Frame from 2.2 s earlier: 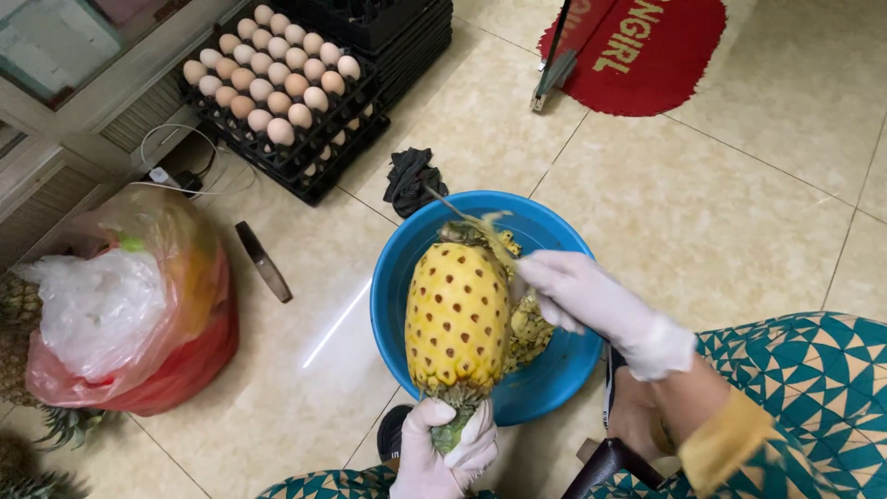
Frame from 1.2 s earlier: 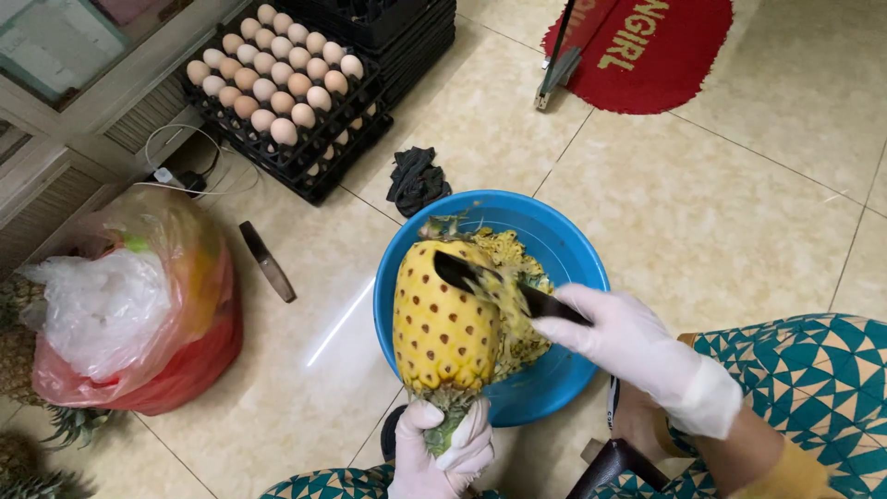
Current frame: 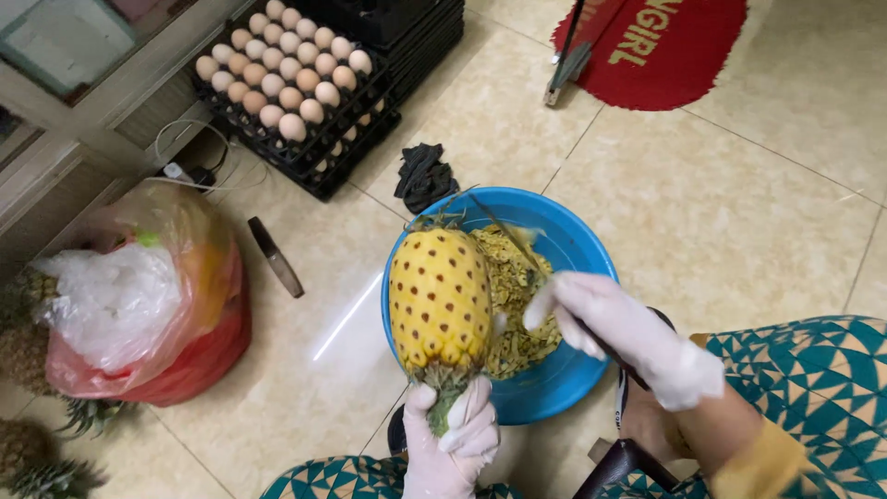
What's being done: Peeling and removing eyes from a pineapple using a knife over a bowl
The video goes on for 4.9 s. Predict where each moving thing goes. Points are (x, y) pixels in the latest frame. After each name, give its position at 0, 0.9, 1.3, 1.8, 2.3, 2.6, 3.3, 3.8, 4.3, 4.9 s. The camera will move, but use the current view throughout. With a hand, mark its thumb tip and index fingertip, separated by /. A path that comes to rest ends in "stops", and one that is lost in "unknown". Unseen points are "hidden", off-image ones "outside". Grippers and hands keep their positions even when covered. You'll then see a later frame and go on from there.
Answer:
peeled yellow pineapple: (439, 304) (403, 302) (413, 303) (443, 308) (426, 298) (406, 301) (415, 298) (402, 299) (404, 295) (418, 297)
large dark-bladed knife: (538, 273) (455, 308) (510, 322) (524, 273) (532, 300) (518, 354) (491, 297) (507, 360) (452, 319) (492, 325)
left hand: (432, 387)/(449, 420) (407, 380)/(427, 391) (410, 378)/(432, 406) (439, 397)/(457, 429) (465, 373)/(470, 351) (449, 366)/(428, 341) (454, 366)/(432, 344) (440, 377)/(391, 326) (449, 366)/(400, 317) (452, 368)/(408, 321)
right hand: (549, 277)/(531, 327) (468, 341)/(494, 331) (523, 352)/(539, 341) (516, 254)/(500, 309) (551, 332)/(549, 341) (528, 383)/(545, 346) (499, 320)/(514, 336) (513, 390)/(540, 352) (447, 345)/(485, 327) (497, 353)/(520, 327)

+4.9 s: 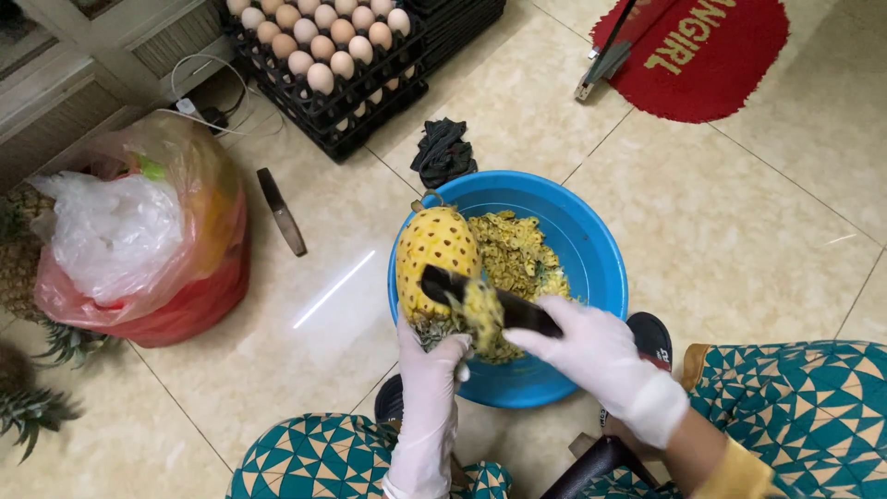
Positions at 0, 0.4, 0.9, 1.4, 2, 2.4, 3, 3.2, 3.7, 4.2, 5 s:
peeled yellow pineapple: (437, 268) (450, 268) (438, 268) (463, 281) (432, 279) (440, 276) (451, 272) (443, 270) (449, 271) (460, 275) (517, 291)
large dark-bladed knife: (506, 306) (523, 282) (483, 262) (574, 262) (512, 337) (499, 256) (512, 248) (531, 294) (530, 276) (537, 264) (551, 212)
left hand: (464, 342)/(421, 291) (474, 348)/(431, 292) (468, 343)/(432, 304) (476, 361)/(450, 317) (450, 348)/(433, 337) (456, 351)/(440, 334) (462, 350)/(450, 331) (458, 347)/(445, 327) (459, 353)/(447, 325) (473, 364)/(429, 300) (519, 369)/(445, 283)
right hand: (509, 334)/(531, 313) (531, 310)/(530, 309) (488, 280)/(509, 287) (579, 242)/(538, 292) (514, 363)/(537, 342) (505, 267)/(505, 307) (522, 266)/(516, 300) (536, 321)/(555, 313) (538, 298)/(551, 295) (547, 288)/(558, 294) (561, 235)/(539, 276)

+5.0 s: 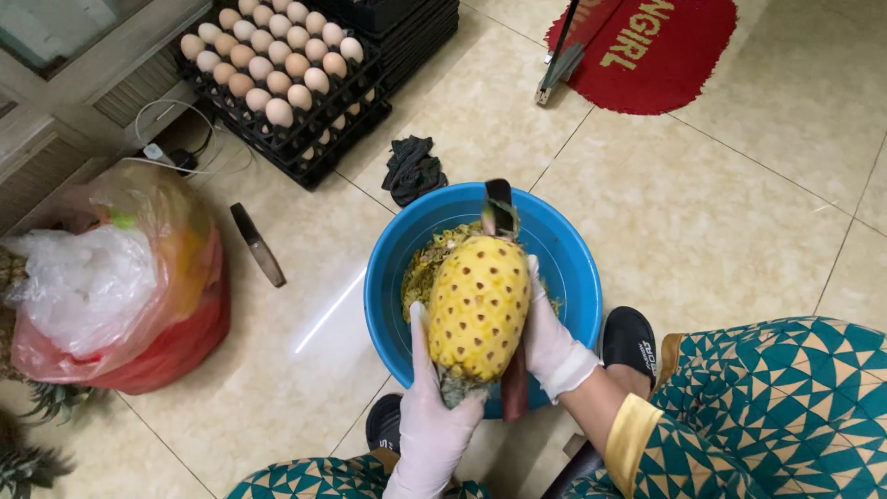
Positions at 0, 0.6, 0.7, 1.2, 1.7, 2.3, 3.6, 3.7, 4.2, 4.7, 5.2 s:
peeled yellow pineapple: (478, 309) (457, 279) (444, 274) (414, 279) (407, 281) (408, 281) (440, 290) (437, 289) (445, 297) (441, 293) (437, 286)
large dark-bladed knife: (503, 229) (517, 228) (514, 289) (477, 318) (489, 328) (487, 314) (488, 248) (501, 260) (492, 245) (505, 275) (518, 285)
left hand: (484, 386)/(408, 308) (465, 364)/(470, 334) (462, 352)/(455, 321) (448, 341)/(435, 327) (437, 345)/(429, 348) (441, 351)/(417, 333) (456, 372)/(439, 346) (455, 370)/(438, 340) (465, 384)/(430, 329) (458, 378)/(435, 336) (456, 360)/(449, 354)
right hand: (512, 251)/(501, 291) (531, 235)/(510, 294) (529, 294)/(506, 302) (477, 347)/(510, 329) (492, 355)/(516, 331) (492, 339)/(521, 328) (490, 257)/(495, 293) (513, 279)/(509, 314) (494, 264)/(515, 291) (511, 295)/(536, 309) (536, 312)/(531, 335)

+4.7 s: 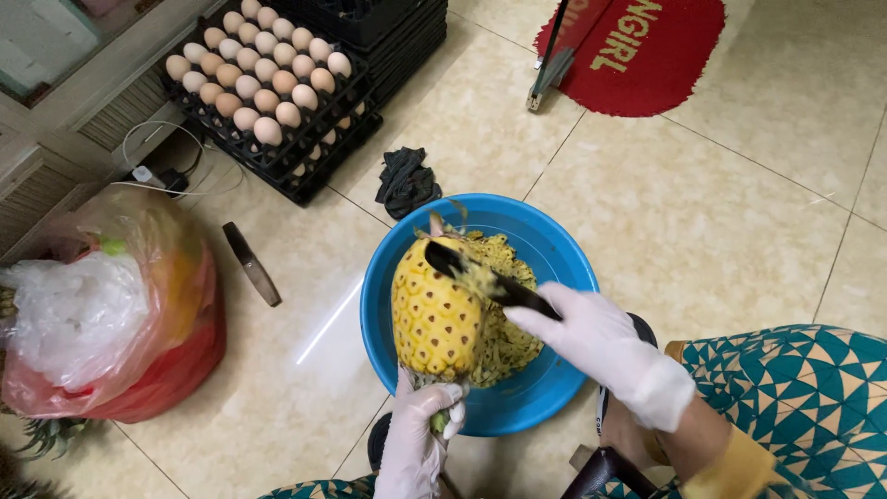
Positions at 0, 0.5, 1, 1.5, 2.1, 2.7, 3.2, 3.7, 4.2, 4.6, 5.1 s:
peeled yellow pineapple: (438, 306) (434, 300) (413, 307) (413, 305) (423, 307) (439, 315) (439, 313) (437, 313) (439, 314) (452, 318) (469, 328)
large dark-bladed knife: (502, 288) (515, 296) (481, 336) (498, 336) (498, 325) (477, 263) (492, 303) (482, 288) (510, 301) (534, 268) (508, 260)
left hand: (458, 394)/(433, 350) (456, 375)/(448, 369) (446, 369)/(441, 368) (440, 370)/(439, 375) (444, 379)/(442, 382) (459, 394)/(454, 372) (457, 392)/(461, 385) (457, 395)/(459, 376) (451, 399)/(460, 389) (457, 403)/(468, 407) (465, 416)/(480, 396)
right hand: (509, 309)/(535, 321) (535, 323)/(531, 347) (484, 363)/(516, 348) (502, 363)/(529, 351) (505, 348)/(523, 363) (480, 269)/(489, 310) (495, 329)/(518, 317) (485, 308)/(512, 317) (514, 325)/(535, 333) (539, 260)/(513, 323) (522, 275)/(538, 305)

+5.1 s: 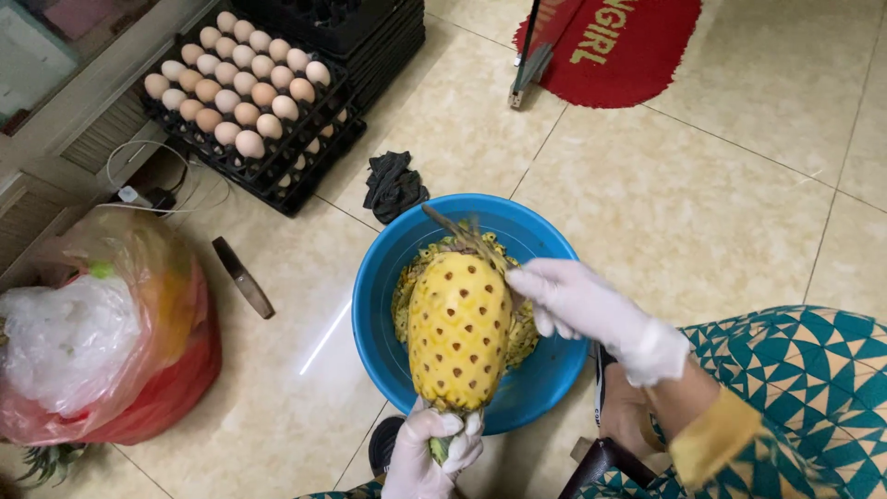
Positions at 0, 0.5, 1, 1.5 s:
peeled yellow pineapple: (459, 330) (422, 310) (422, 317) (414, 314)
large dark-bladed knife: (492, 261) (523, 371) (494, 341) (501, 354)
left hand: (458, 419)/(474, 397) (434, 388)/(446, 385) (439, 389)/(452, 383) (443, 389)/(428, 371)
right hand: (507, 274)/(525, 304) (533, 401)/(548, 369) (499, 370)/(529, 350) (510, 383)/(535, 364)

